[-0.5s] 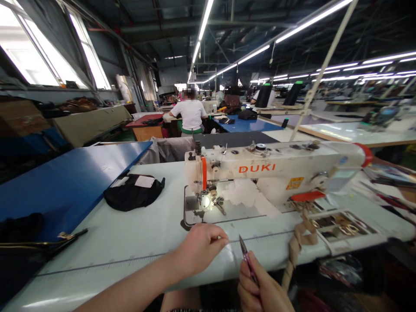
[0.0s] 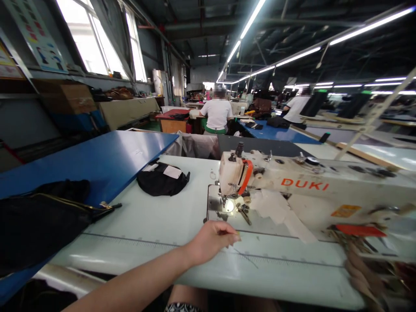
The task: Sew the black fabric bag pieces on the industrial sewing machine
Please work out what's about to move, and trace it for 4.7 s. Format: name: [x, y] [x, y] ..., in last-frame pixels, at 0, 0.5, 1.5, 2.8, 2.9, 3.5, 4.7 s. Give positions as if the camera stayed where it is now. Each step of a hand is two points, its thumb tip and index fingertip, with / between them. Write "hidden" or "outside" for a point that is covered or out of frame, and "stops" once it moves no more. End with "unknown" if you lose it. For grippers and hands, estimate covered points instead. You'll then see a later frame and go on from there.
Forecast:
black needle thread: [239, 239] [235, 229] [226, 204] [224, 198] stops
left hand: [241, 238]/[239, 242] [237, 226]/[235, 231] [229, 206]/[230, 209] [222, 200]/[224, 200] [222, 199]/[224, 200] [222, 199]/[224, 200] [223, 201]/[227, 202]

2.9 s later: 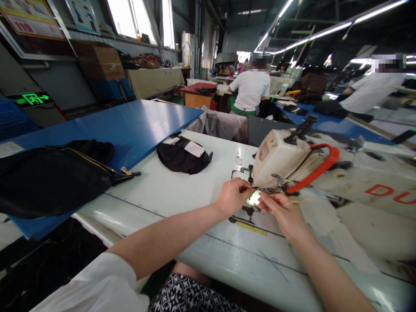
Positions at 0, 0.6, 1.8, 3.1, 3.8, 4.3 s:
black needle thread: [254, 189] [254, 190] [255, 191] [279, 239] [250, 202] [252, 195]
left hand: [250, 190]/[252, 191] [251, 190]/[254, 192] [252, 192]/[256, 194] [269, 247]/[291, 237] [248, 202]/[251, 204] [244, 194]/[248, 198]
right hand: [260, 193]/[261, 198] [260, 194]/[261, 198] [260, 195]/[260, 197] [272, 241]/[272, 251] [256, 203]/[256, 206] [260, 201]/[260, 200]

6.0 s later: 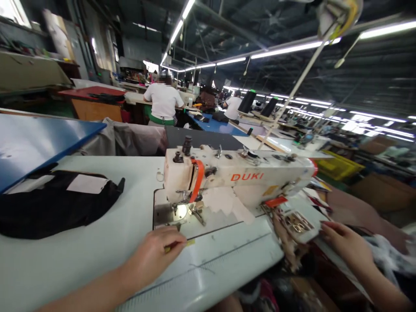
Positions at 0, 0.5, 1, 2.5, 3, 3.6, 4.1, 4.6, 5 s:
black needle thread: [187, 241] [188, 241] [184, 236] [185, 241] [171, 220] [172, 215] [172, 215] [175, 210] [175, 208]
beige fabric strap: [286, 243] [286, 243] hidden [245, 254] [261, 237] hidden hidden hidden hidden
left hand: [183, 241]/[185, 249] [183, 240]/[185, 249] [180, 239]/[184, 243] [179, 243]/[184, 248] [169, 223]/[173, 225] [169, 216]/[174, 217] [170, 216]/[175, 217] [168, 214]/[174, 215] [167, 212]/[172, 216]
right hand: [317, 223]/[315, 225] [278, 209]/[284, 218] unknown

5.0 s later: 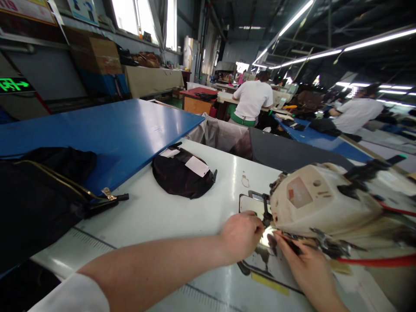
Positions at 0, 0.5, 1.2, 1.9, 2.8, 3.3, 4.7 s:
right hand: [277, 240]/[277, 242] [278, 240]/[276, 242] [281, 246]/[276, 237] [280, 248]/[277, 240] [280, 245]/[278, 241] [284, 251]/[275, 240] [273, 234]/[271, 237]

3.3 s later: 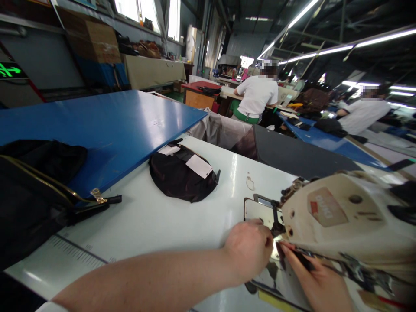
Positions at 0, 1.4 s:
right hand: [292, 264]/[282, 250] [282, 246]/[279, 247]

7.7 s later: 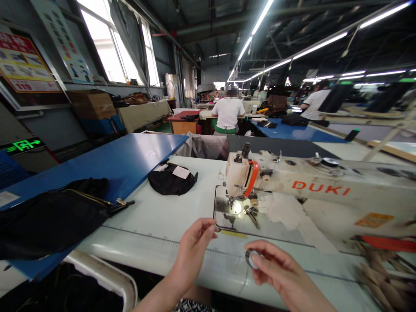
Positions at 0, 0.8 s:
left hand: [215, 227]/[217, 226] [223, 246]/[225, 245]

